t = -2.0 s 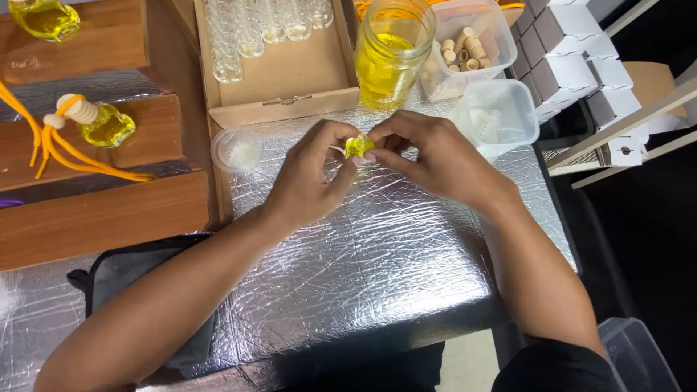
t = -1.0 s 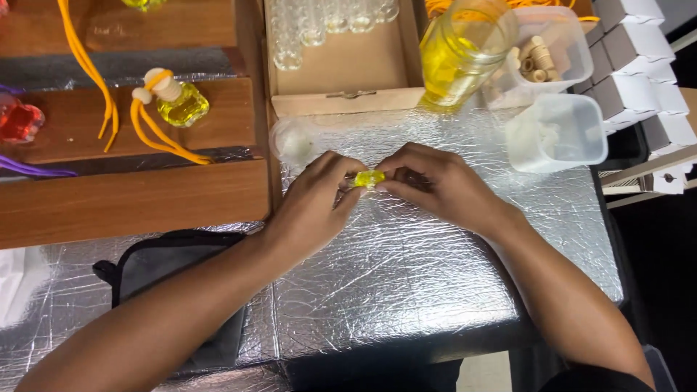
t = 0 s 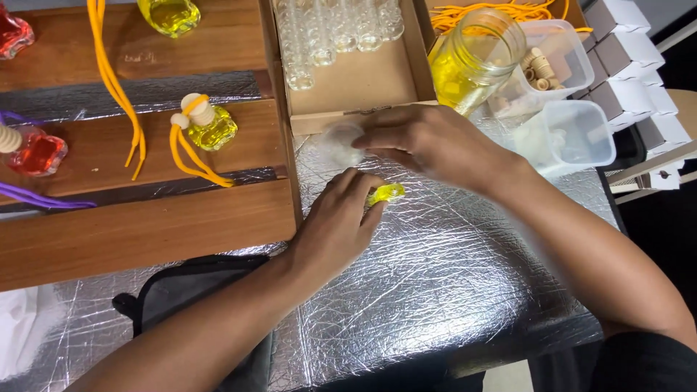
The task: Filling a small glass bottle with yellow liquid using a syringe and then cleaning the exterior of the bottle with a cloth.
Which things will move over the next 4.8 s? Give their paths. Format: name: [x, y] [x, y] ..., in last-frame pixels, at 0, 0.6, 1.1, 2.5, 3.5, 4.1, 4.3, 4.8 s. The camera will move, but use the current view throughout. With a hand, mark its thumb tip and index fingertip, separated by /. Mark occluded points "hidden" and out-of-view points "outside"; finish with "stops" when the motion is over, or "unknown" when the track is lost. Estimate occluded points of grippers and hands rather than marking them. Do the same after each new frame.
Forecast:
small round clear plastic cup: [343, 145] [384, 147] [368, 146] [374, 138] [383, 134] stops
tiny translucent plastic stopper: hidden hidden hidden hidden hidden [409, 173] [404, 177] [393, 175]
right hand: [370, 148]/[362, 157] [398, 156]/[385, 144] [377, 146]/[371, 150] [379, 145]/[372, 131] [424, 165]/[413, 155] [415, 167]/[405, 160] [416, 178]/[403, 174] [400, 208]/[391, 172]

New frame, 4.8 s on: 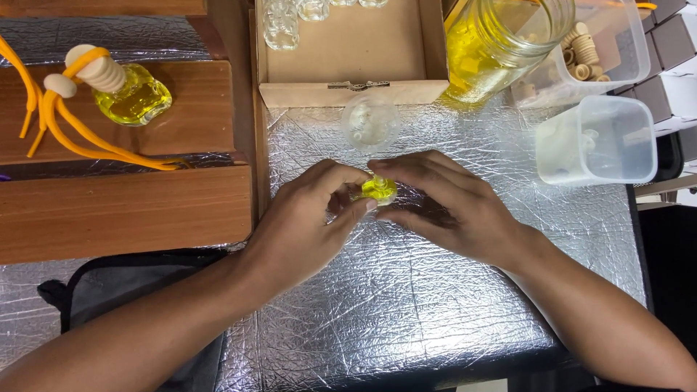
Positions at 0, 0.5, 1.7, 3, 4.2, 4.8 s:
small glass bottle of yellow liquid: [378, 189] [387, 197] [387, 203] [386, 201] [381, 195] [381, 202]
small round clear plastic cup: [369, 121] [369, 121] [369, 121] [356, 131] [306, 130] [306, 130]
tiny translucent plastic stopper: [377, 174] [382, 178] [383, 187] [386, 186] [379, 177] [381, 182]
left hand: [368, 207]/[368, 187] [378, 214]/[379, 196] [378, 219]/[381, 204] [375, 223]/[376, 196] [373, 213]/[372, 194] [375, 218]/[376, 201]
right hand: [382, 215]/[374, 172] [386, 227]/[388, 171] [385, 232]/[388, 183] [389, 163]/[375, 132] [416, 172]/[391, 149] [384, 235]/[387, 182]

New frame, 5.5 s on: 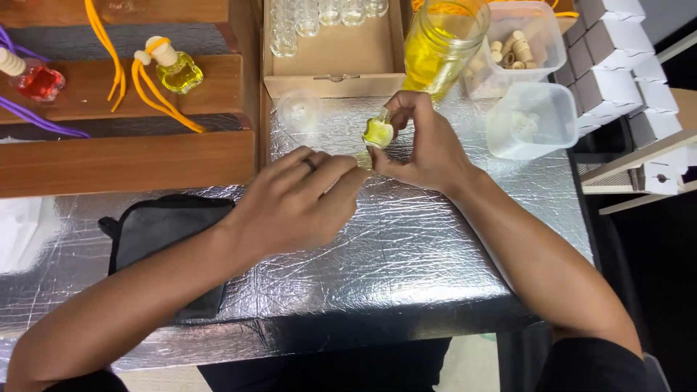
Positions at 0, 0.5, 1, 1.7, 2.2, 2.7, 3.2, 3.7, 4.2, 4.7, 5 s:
small glass bottle of yellow liquid: [378, 133] [367, 136] [356, 154] [395, 131] [380, 152] [374, 174] [355, 198] [356, 191] [351, 175] [356, 162] [358, 163]
dark gray cloth with yellow underside: [168, 250] [168, 250] [219, 262] [367, 192] [362, 208] stops
tiny translucent plastic stopper: [386, 112] hidden hidden [405, 109] [385, 130] [374, 154] hidden hidden hidden hidden hidden
left hand: [344, 182]/[362, 178] [233, 248]/[242, 238] [251, 304]/[260, 274] [378, 244]/[409, 212] [344, 180]/[346, 169] [335, 179]/[330, 160] [338, 168]/[328, 175] [339, 164]/[352, 159] [334, 159]/[345, 163] [333, 155]/[344, 155] [336, 156]/[346, 152]
right hand: [368, 152]/[392, 107] [354, 147]/[375, 117] [349, 174]/[365, 135] [383, 144]/[407, 109] [375, 170]/[394, 129] [381, 194]/[379, 153] [361, 213]/[357, 179] [361, 204]/[351, 166] [357, 186]/[363, 165] [343, 182]/[360, 150] [352, 179]/[364, 155]

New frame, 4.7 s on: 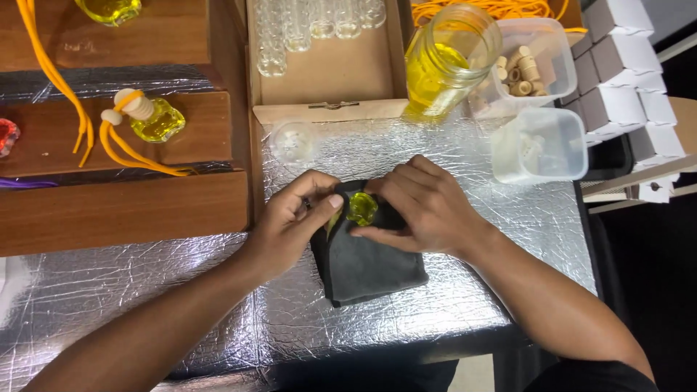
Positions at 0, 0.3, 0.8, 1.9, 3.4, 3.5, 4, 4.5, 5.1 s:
left hand: [336, 199]/[347, 196] [340, 201]/[348, 192] [339, 198]/[347, 194] [339, 207]/[346, 209] [334, 198]/[339, 208] [336, 199]/[338, 204] [331, 202]/[343, 206] [328, 198]/[337, 203] [351, 218]/[353, 212]
right hand: [348, 230]/[366, 195] [357, 223]/[369, 197] [359, 221]/[370, 195] [360, 222]/[364, 197] [355, 220]/[359, 192] [355, 220]/[359, 192] [357, 221]/[362, 192] [351, 232]/[359, 206] [354, 229]/[367, 204]

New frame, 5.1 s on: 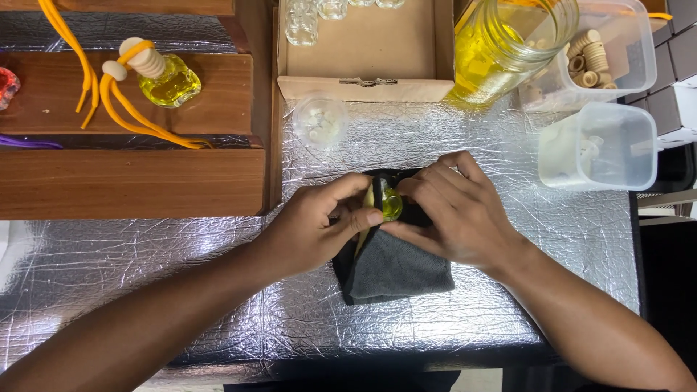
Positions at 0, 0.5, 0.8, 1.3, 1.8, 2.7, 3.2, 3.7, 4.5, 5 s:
small glass bottle of yellow liquid: [387, 203] [385, 206] [385, 206] [379, 196] [375, 196] [387, 199] [390, 209] [381, 202] [382, 210] [396, 214]
left hand: [377, 212]/[379, 205] [375, 210]/[375, 198] [376, 211]/[374, 199] [365, 201]/[368, 192] [361, 195]/[363, 197] [355, 186]/[373, 190] [376, 219]/[387, 198] [375, 218]/[381, 196] [373, 212]/[380, 203] [371, 201]/[382, 189]
right hand: [378, 223]/[395, 197] [386, 222]/[389, 199] [396, 197]/[390, 187] [396, 185]/[387, 180] [389, 196]/[376, 182] [389, 219]/[389, 171] [380, 238]/[389, 188] [380, 228]/[378, 179] [379, 236]/[377, 187] [384, 233]/[402, 193]

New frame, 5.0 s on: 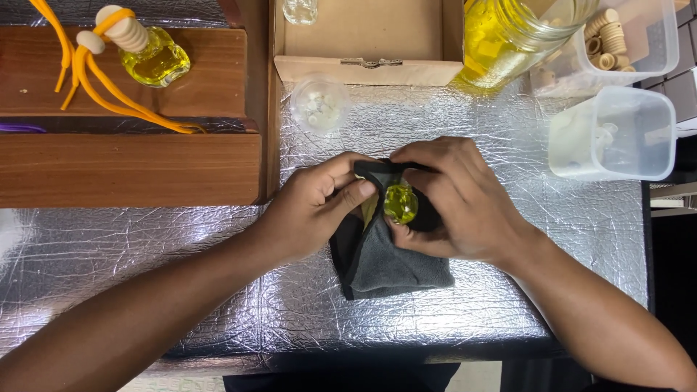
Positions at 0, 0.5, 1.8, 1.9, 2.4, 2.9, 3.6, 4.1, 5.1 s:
small glass bottle of yellow liquid: [401, 204] [389, 195] [392, 195] [393, 195] [386, 188] [384, 192] [381, 199] [384, 199] [390, 197]
left hand: [374, 190]/[385, 178] [389, 228]/[397, 182] [385, 214]/[392, 203] [388, 215]/[393, 190] [388, 218]/[385, 191] [390, 221]/[381, 197] [374, 193]/[380, 191] [381, 205]/[381, 202] [376, 197]/[392, 185]
right hand: [387, 224]/[407, 181] [373, 223]/[390, 175] [376, 212]/[390, 174] [377, 213]/[388, 174] [378, 220]/[384, 171] [380, 225]/[382, 177] [376, 224]/[382, 171] [377, 224]/[382, 174] [383, 215]/[386, 170]

